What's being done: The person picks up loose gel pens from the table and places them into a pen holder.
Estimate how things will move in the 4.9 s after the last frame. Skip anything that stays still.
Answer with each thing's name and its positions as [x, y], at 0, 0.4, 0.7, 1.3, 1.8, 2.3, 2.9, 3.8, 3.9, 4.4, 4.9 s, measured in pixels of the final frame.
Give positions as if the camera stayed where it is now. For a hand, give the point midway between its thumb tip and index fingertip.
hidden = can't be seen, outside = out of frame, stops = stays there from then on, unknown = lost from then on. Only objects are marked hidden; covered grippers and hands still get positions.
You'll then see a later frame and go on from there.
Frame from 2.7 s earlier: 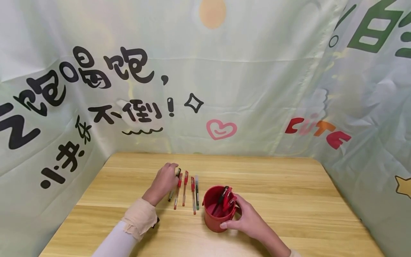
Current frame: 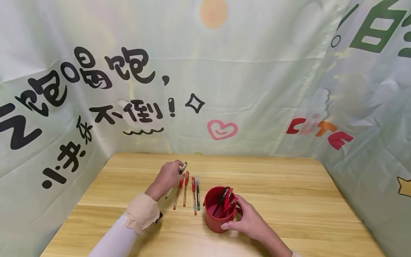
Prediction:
black gel pen: [177, 180] [184, 176] [190, 173] [205, 172] [218, 176] [228, 190] [231, 201] stops
left hand: [186, 172] [192, 168] [199, 166] [212, 169] [225, 176] [235, 191] [237, 203] [236, 208] [235, 209] [234, 208] [234, 204]

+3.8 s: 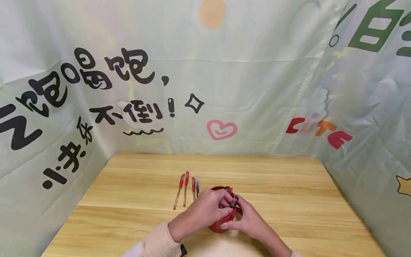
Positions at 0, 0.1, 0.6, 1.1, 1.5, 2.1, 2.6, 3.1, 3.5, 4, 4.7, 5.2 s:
red gel pen: [179, 191] [179, 191] [179, 191] [179, 191] [179, 191] [179, 191] [179, 191] [179, 191] [179, 191] [179, 191] [174, 192] [171, 195]
left hand: [235, 208] [235, 208] [234, 207] [234, 203] [233, 200] [226, 185] [209, 171] [195, 166] [190, 169] [186, 174] [183, 180] [181, 182]

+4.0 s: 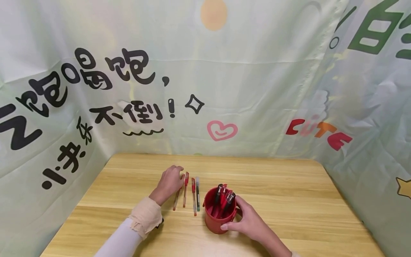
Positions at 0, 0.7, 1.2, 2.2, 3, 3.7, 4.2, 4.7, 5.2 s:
red gel pen: [178, 193] [176, 193] [172, 194] [170, 193] [183, 183] [195, 176] [207, 174] [219, 180] [231, 198]
left hand: [186, 175] [183, 181] [181, 182] [180, 180] [195, 168] [206, 165] [218, 168] [229, 179] [241, 197]

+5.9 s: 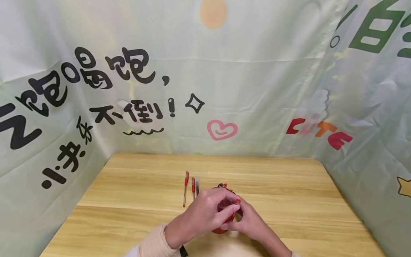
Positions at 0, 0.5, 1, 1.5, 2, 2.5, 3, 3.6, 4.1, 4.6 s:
left hand: [242, 206] [240, 209] [239, 208] [241, 203] [238, 200] [235, 193] [224, 178] [209, 165] [198, 164] [191, 168]

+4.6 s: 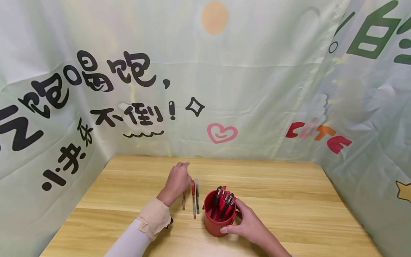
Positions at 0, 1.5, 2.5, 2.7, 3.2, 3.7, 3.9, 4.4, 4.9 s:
red gel pen: [184, 196] [181, 193] [182, 190] [184, 189] [190, 186] [193, 185] [196, 184] [204, 178] [215, 180]
left hand: [191, 170] [186, 182] [190, 181] [195, 177] [199, 172] [203, 170] [206, 169] [214, 171] [224, 177]

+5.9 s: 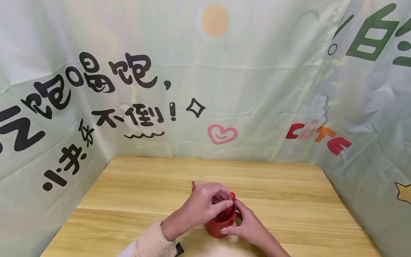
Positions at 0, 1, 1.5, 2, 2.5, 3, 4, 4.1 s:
red gel pen: [228, 201] [231, 207] [232, 207] stops
left hand: [236, 203] [236, 209] [236, 212] [237, 210] [236, 201] [216, 172] [196, 176] [195, 177]

